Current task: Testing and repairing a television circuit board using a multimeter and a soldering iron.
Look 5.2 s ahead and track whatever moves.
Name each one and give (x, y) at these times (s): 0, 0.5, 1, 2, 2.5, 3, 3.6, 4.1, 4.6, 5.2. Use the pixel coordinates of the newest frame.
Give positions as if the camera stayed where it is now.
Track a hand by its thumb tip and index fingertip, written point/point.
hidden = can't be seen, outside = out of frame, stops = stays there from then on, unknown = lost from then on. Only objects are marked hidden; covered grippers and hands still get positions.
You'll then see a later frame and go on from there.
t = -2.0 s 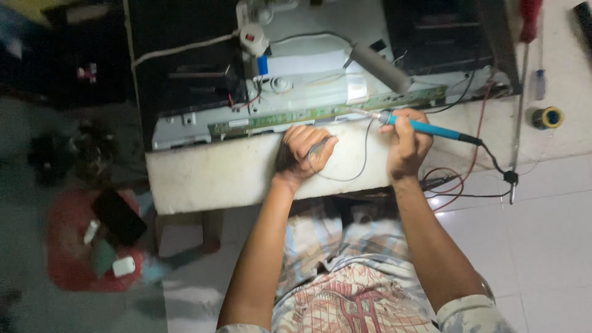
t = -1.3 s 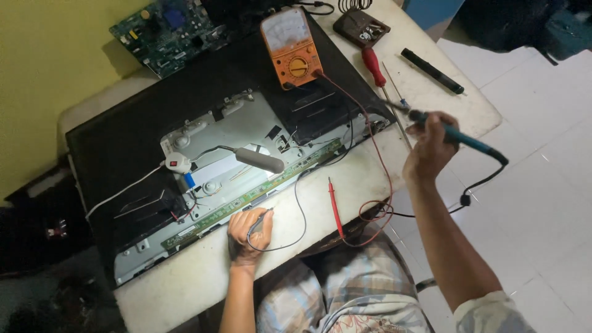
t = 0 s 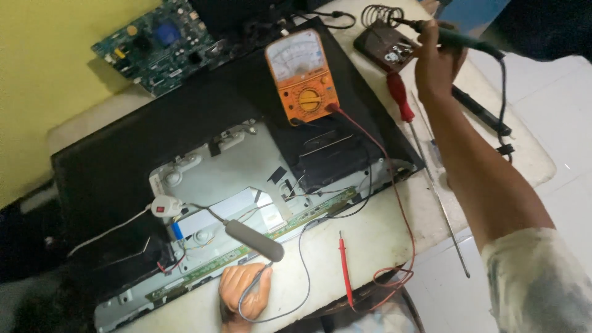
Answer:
teal soldering iron: (449, 37) hidden hidden (380, 123) stops
red multimeter probe: (345, 268) (345, 268) (345, 268) (344, 276) (375, 260) (350, 200) (310, 306) (296, 323) (334, 236) (319, 217)
black multimeter probe: (255, 277) (249, 284) (247, 287) (246, 292) (246, 292) (244, 291) (251, 288) (266, 290) (317, 218) (294, 232)
left hand: (268, 269)/(265, 270) (263, 269)/(259, 271) (263, 273)/(258, 274) (262, 277)/(257, 281) (262, 276)/(257, 281) (261, 274)/(255, 278) (263, 272)/(261, 273) (269, 273)/(268, 265) stops

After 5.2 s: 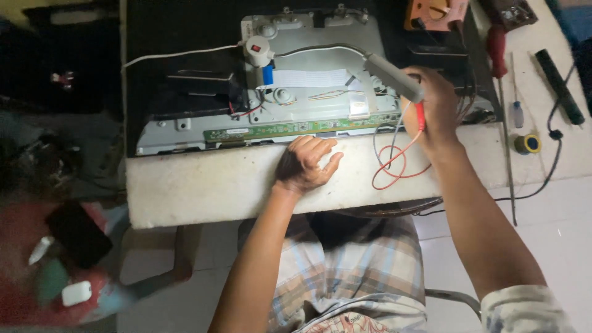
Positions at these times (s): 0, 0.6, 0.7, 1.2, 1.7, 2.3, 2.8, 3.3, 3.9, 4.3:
red multimeter probe: (419, 111) (444, 168) (434, 189) (414, 160) stops
black multimeter probe: (419, 97) (396, 99) stops
white gooseneck lamp: (335, 48) (335, 48) (335, 48) (335, 48) (335, 48) (338, 50) (338, 49) (324, 69) (247, 40) (244, 31)
left hand: (340, 154)/(336, 146) (145, 156)/(128, 149) (134, 150)/(121, 143) (118, 147)/(122, 147) (158, 114)/(142, 98) (271, 62)/(268, 40) (270, 68)/(273, 53) (264, 66)/(272, 57) (185, 52)/(193, 39) (187, 61)/(193, 47)
right hand: (404, 78)/(405, 75) (439, 133)/(429, 125) (430, 154)/(418, 145) (411, 136)/(406, 129) (415, 136)/(409, 129) (417, 140)/(410, 130) (415, 139)/(408, 130) (416, 138)/(409, 131) (412, 145)/(407, 133) (414, 135)/(408, 130)

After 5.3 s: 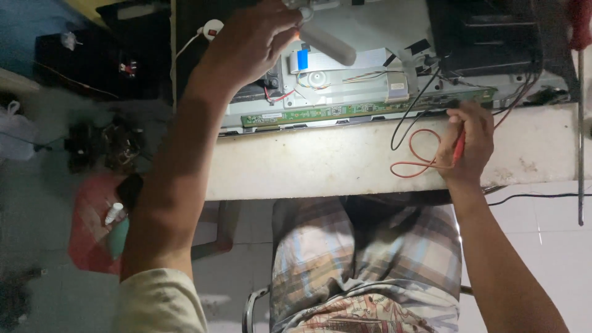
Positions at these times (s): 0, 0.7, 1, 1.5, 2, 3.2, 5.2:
red multimeter probe: (460, 144) (382, 189) (475, 104) (427, 160) (393, 163) outside hidden
black multimeter probe: (434, 76) (434, 76) (434, 76) (390, 111) (261, 117) (278, 116) (294, 120)
white gooseneck lamp: (289, 14) (271, 23) stops
left hand: (295, 34)/(300, 28) (325, 148)/(325, 139) (321, 148)/(324, 141) (332, 145)/(332, 131) (278, 108)/(275, 95) (289, 122)/(285, 119) (300, 127)/(295, 126)
right hand: (458, 118)/(449, 113) (364, 170)/(358, 166) (452, 87)/(481, 57) (392, 112)/(388, 105) (372, 142)/(364, 136) outside unknown

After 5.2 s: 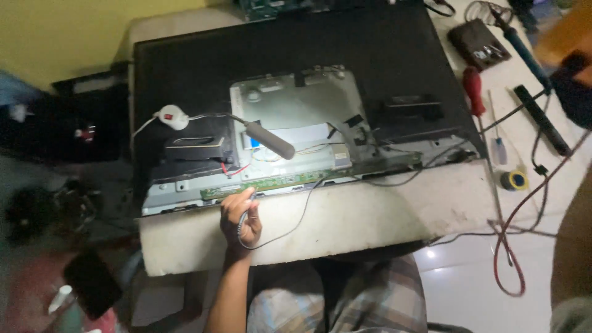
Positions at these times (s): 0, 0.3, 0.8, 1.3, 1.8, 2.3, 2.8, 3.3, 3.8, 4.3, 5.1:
red multimeter probe: hidden hidden hidden hidden (401, 188) (340, 218) (339, 217) (340, 217) (338, 218) (336, 221) (322, 212)
black multimeter probe: (247, 208) (240, 213) (222, 210) (217, 212) (196, 212) (191, 212) (138, 228) (210, 162) (216, 162) (221, 174) (222, 179)
orange analog multimeter: hidden (311, 41) (267, 78) (264, 84) (274, 105) stops
left hand: (256, 206)/(251, 205) (252, 208)/(247, 205) (238, 205)/(235, 201) (235, 203)/(232, 200) (212, 205)/(212, 195) (209, 201)/(207, 190) (156, 212)/(155, 202) (229, 158)/(225, 148) (234, 159)/(232, 153) (237, 168)/(235, 159) (291, 253)/(264, 225)

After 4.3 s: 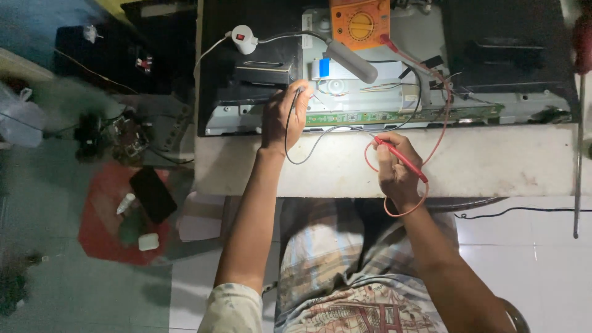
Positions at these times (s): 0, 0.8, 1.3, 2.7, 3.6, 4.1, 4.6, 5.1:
red multimeter probe: (401, 158) (386, 149) (387, 148) (384, 152) (382, 151) (381, 149) stops
left hand: (309, 92)/(307, 84) (345, 186)/(323, 156) (362, 201)/(360, 190) (363, 168)/(349, 144) stops
right hand: (382, 144)/(378, 136) (370, 134)/(366, 128) (375, 133)/(375, 127) (370, 133)/(365, 126) stops

